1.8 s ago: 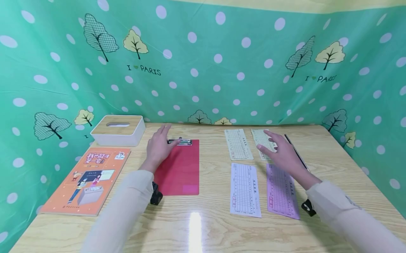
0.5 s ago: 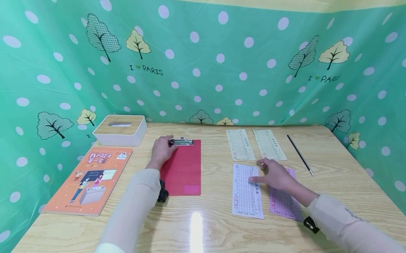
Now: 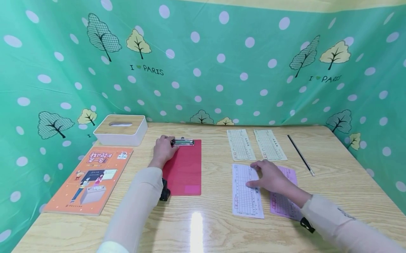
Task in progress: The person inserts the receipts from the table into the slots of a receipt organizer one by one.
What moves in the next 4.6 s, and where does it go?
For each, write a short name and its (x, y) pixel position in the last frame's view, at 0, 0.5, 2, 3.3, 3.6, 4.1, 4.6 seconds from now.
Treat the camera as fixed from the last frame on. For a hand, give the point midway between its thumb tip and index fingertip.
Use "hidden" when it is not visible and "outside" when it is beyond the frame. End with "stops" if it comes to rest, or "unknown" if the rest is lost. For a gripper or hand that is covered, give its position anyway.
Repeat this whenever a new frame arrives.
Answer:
red clipboard with metal clip: (180, 167) (181, 168) (186, 172) (185, 174) (188, 175) stops
left hand: (173, 142) (172, 143) (177, 147) (179, 149) stops
right hand: (247, 176) (246, 178) (244, 184) (243, 183) (243, 184) (244, 185) (252, 188)

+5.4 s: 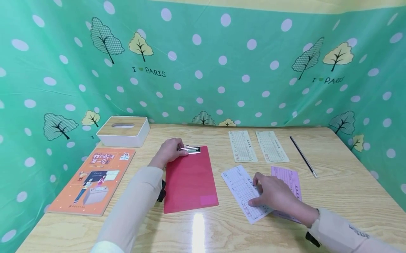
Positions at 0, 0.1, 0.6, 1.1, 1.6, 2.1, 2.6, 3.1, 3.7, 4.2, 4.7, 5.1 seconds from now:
white paper receipt: (246, 193) (246, 193) (246, 193) (243, 194) (239, 183) (229, 174) (202, 174) (193, 173) (190, 175) (190, 176) (188, 170) (188, 165)
right hand: (250, 198) (250, 198) (253, 203) (253, 203) (250, 183) (242, 168) (214, 166) (203, 164) (198, 170) (198, 173) (196, 165) (197, 158)

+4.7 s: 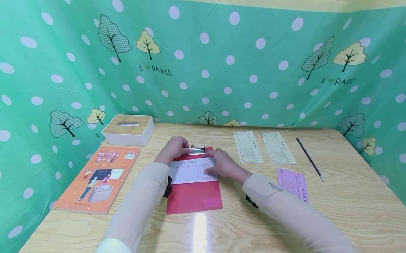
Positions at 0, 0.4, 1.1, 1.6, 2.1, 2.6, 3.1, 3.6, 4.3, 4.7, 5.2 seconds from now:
white paper receipt: (193, 170) (192, 165) (192, 161) stops
right hand: (201, 166) (202, 159) (204, 153) (204, 150) (204, 150) (204, 150) (205, 150) (206, 164) (206, 171) (210, 172) (229, 165)

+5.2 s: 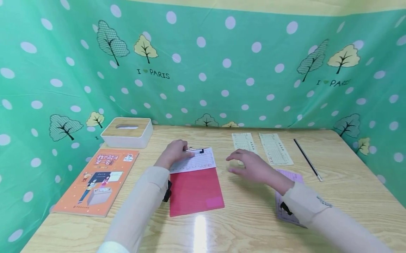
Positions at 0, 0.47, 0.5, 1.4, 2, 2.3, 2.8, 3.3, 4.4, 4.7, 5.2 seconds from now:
pink paper receipt: (291, 195) (291, 195) (291, 195) (292, 197) (292, 196) (292, 197) (293, 197) (295, 196) (293, 191) (287, 185) (272, 178)
right hand: (226, 166) (252, 162) (255, 162) (298, 181) (295, 190) (296, 189) (295, 200) (298, 199) (301, 195) (297, 188) (280, 172)

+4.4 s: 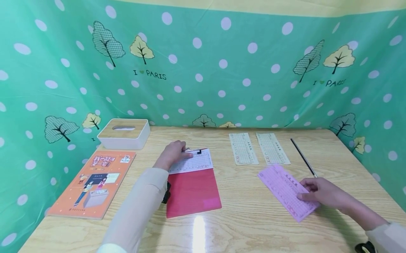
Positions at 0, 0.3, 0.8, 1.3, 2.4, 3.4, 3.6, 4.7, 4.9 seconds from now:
pink paper receipt: (289, 191) (284, 186) (269, 179) (245, 172) (201, 173) (189, 170) stops
right hand: (298, 195) (294, 188) (277, 173) (253, 165) (207, 165) (196, 163) (196, 162) (201, 162) (200, 162)

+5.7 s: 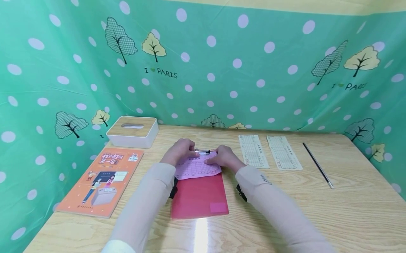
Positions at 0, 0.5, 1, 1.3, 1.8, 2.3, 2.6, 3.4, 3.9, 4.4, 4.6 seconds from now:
right hand: (207, 162) (207, 162) (207, 161) (207, 160) (207, 160) (207, 160) (210, 160) (216, 162) stops

